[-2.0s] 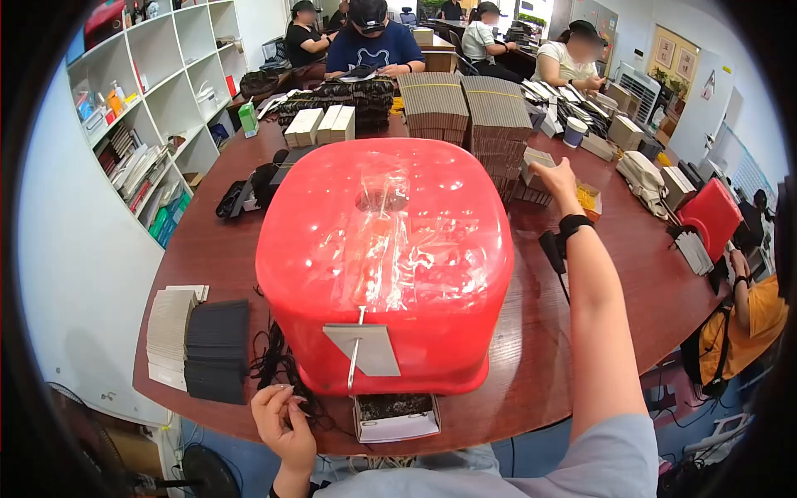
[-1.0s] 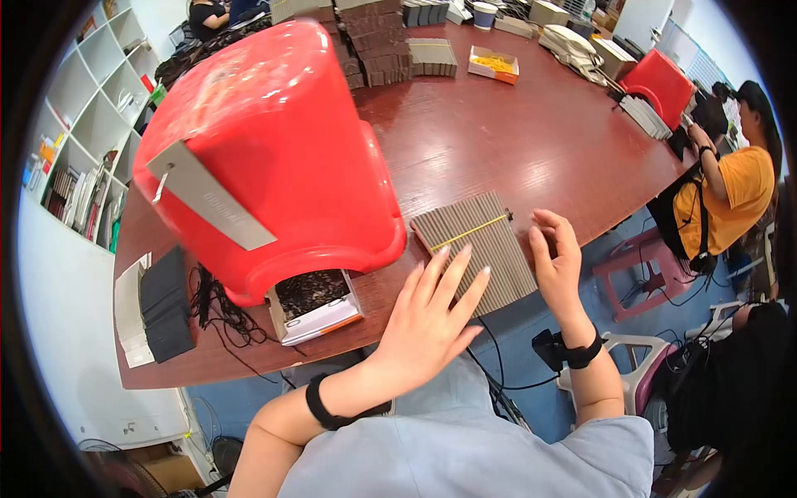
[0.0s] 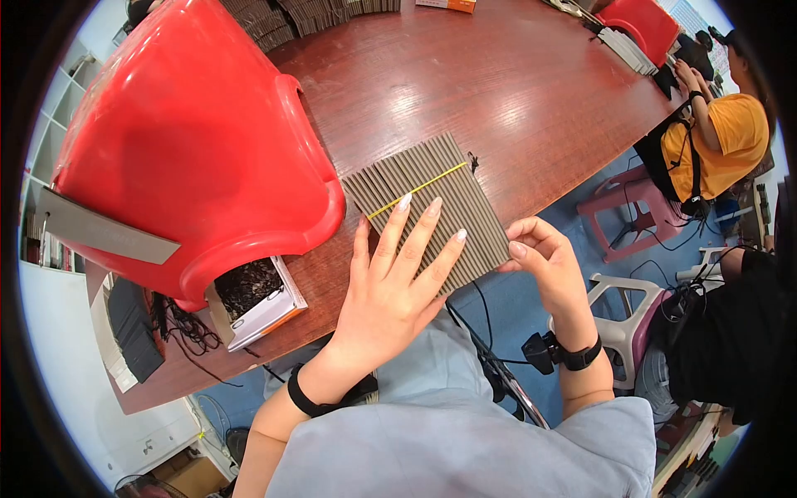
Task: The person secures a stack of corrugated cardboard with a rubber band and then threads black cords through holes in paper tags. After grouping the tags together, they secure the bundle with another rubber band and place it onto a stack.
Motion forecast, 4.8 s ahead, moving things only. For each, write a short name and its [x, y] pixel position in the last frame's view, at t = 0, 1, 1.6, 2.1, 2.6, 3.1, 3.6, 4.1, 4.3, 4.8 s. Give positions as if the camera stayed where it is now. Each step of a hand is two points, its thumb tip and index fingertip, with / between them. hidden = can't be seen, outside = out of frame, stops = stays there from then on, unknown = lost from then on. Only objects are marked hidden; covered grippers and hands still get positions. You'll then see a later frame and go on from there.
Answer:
right hand: [510, 244]/[506, 235] [511, 244]/[505, 233] [510, 249]/[506, 233] [508, 253]/[504, 232] [505, 263]/[504, 236] [501, 266]/[503, 237] [496, 269]/[501, 234] [490, 265]/[499, 231] [489, 267]/[498, 230] [486, 273]/[499, 230]

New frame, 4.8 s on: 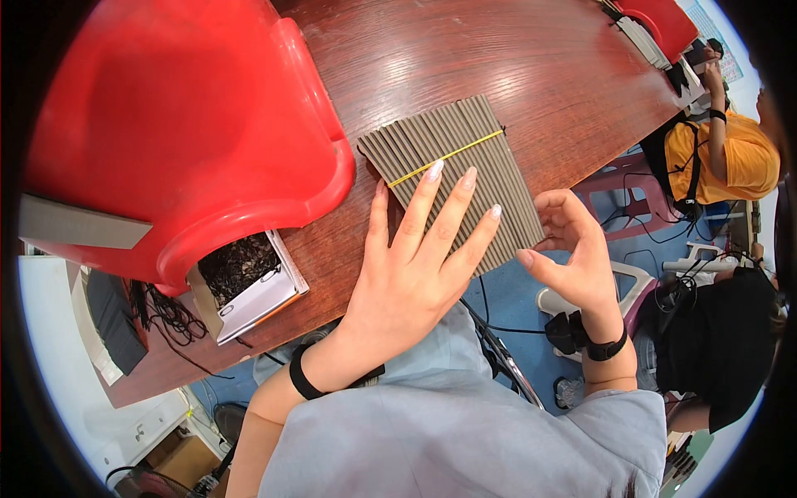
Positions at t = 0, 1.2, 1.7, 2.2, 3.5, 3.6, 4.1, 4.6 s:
right hand: [519, 255]/[533, 209] [509, 260]/[532, 208] [504, 263]/[533, 209] [503, 265]/[535, 207] [488, 270]/[533, 205] [488, 271]/[534, 205] [481, 277]/[538, 206] [473, 278]/[537, 204]

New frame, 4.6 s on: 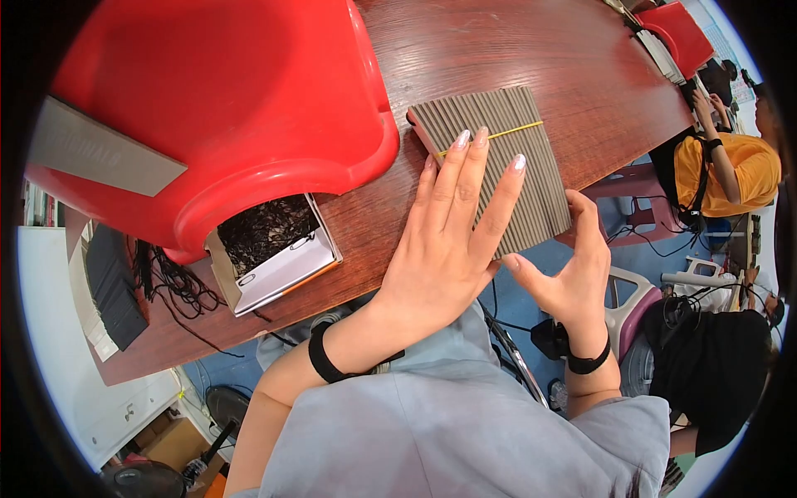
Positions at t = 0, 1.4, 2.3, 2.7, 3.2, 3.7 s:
bundle of grey cardboard tags with yellow rubber band: [493, 169] [500, 147] [494, 26] stops
black cord: hidden hidden [212, 363] [207, 362] [217, 270] [248, 246]
small black safety pin: hidden hidden hidden hidden [247, 243] [261, 229]
left hand: [487, 256]/[510, 160] [473, 289]/[492, 244] [214, 370]/[205, 362] [184, 342]/[179, 340] [214, 284]/[210, 265] [231, 274]/[226, 261]
right hand: [504, 258]/[567, 192] [486, 224]/[582, 148] [266, 330]/[262, 322] [272, 239]/[269, 230] [260, 242]/[256, 233] [271, 227]/[252, 209]

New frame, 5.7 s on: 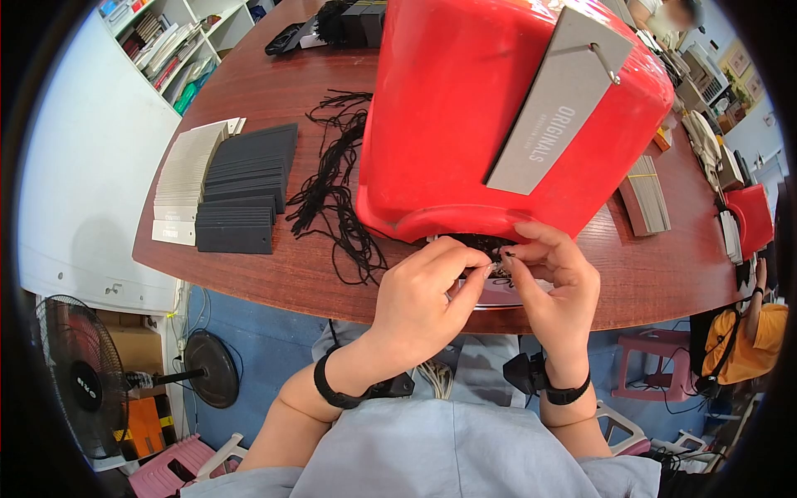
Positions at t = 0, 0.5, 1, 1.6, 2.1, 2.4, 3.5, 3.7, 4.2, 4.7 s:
black cord: [493, 263] [491, 259] [487, 262] [468, 309] [453, 336] [428, 337] [535, 346] [532, 360] [529, 360] [537, 366]
left hand: [476, 272]/[479, 262] [482, 265]/[479, 257] [477, 264]/[478, 253] [521, 392]/[538, 382] [444, 328]/[463, 330] [398, 278]/[434, 268] [505, 388]/[515, 383] [503, 374]/[517, 368] [508, 373]/[522, 361] [515, 377]/[521, 368]
right hand: [512, 259]/[520, 227] [506, 266]/[513, 232] [497, 274]/[506, 241] [547, 328]/[509, 324] [483, 374]/[469, 381] [450, 396]/[447, 385] [553, 342]/[546, 325] [537, 359]/[537, 339] [530, 362]/[528, 351] [541, 365]/[535, 347]

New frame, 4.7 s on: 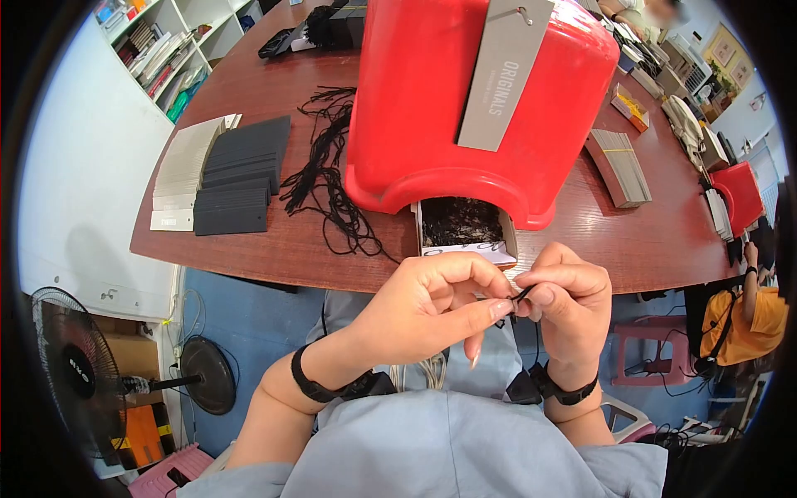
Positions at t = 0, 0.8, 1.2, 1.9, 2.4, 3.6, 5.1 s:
black cord: [521, 296] [530, 278] [493, 283] [498, 287] [503, 279] [520, 267] [518, 246]
left hand: [501, 309]/[506, 300] [507, 287]/[509, 282] [487, 290]/[503, 249] [492, 288]/[499, 260] [493, 292]/[496, 277] [499, 266]/[511, 259] [475, 263]/[481, 253]
right hand: [525, 296]/[516, 277] [552, 273]/[545, 271] [529, 269]/[528, 259] [510, 265]/[505, 258] [523, 283]/[520, 259] [536, 247]/[530, 219] [572, 242]/[574, 239]

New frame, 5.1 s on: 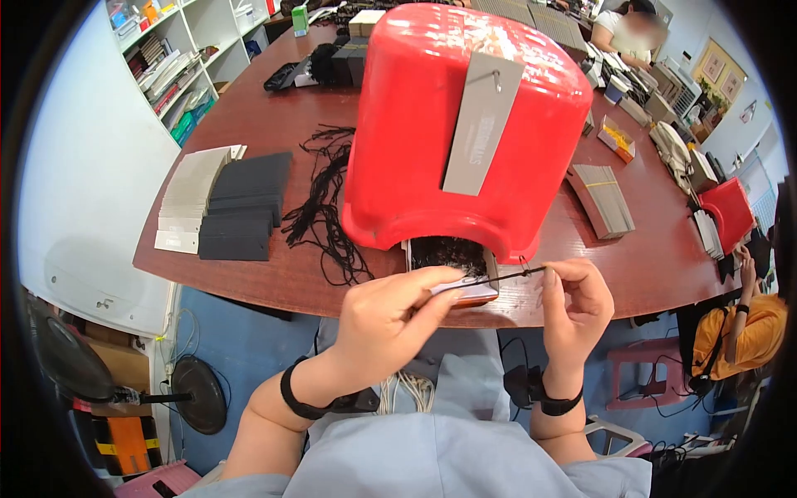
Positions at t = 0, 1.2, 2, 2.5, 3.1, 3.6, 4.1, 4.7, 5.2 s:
grey ORIGINALS paper tag: [482, 124] [490, 116] [472, 229] [448, 289] [484, 321] [477, 360] [569, 294] [605, 297] [596, 291]
black cord: [493, 279] [514, 102] [497, 142] [491, 255] [591, 293] [596, 285] [559, 229] [579, 248] [564, 250]
left hand: [453, 293]/[459, 285] [467, 105]/[463, 90] [452, 224]/[454, 204] [469, 253]/[467, 242] [502, 305]/[494, 303] [532, 335]/[523, 332] [562, 250]/[560, 252] [599, 252]/[592, 262] [584, 261]/[578, 260]
right hand: [545, 274]/[546, 271] [535, 118]/[523, 129] [566, 103]/[554, 104] [536, 283]/[545, 264] [674, 272]/[673, 265] [665, 215]/[650, 217] [654, 268]/[604, 279] [649, 336]/[617, 310] [605, 249]/[631, 208]

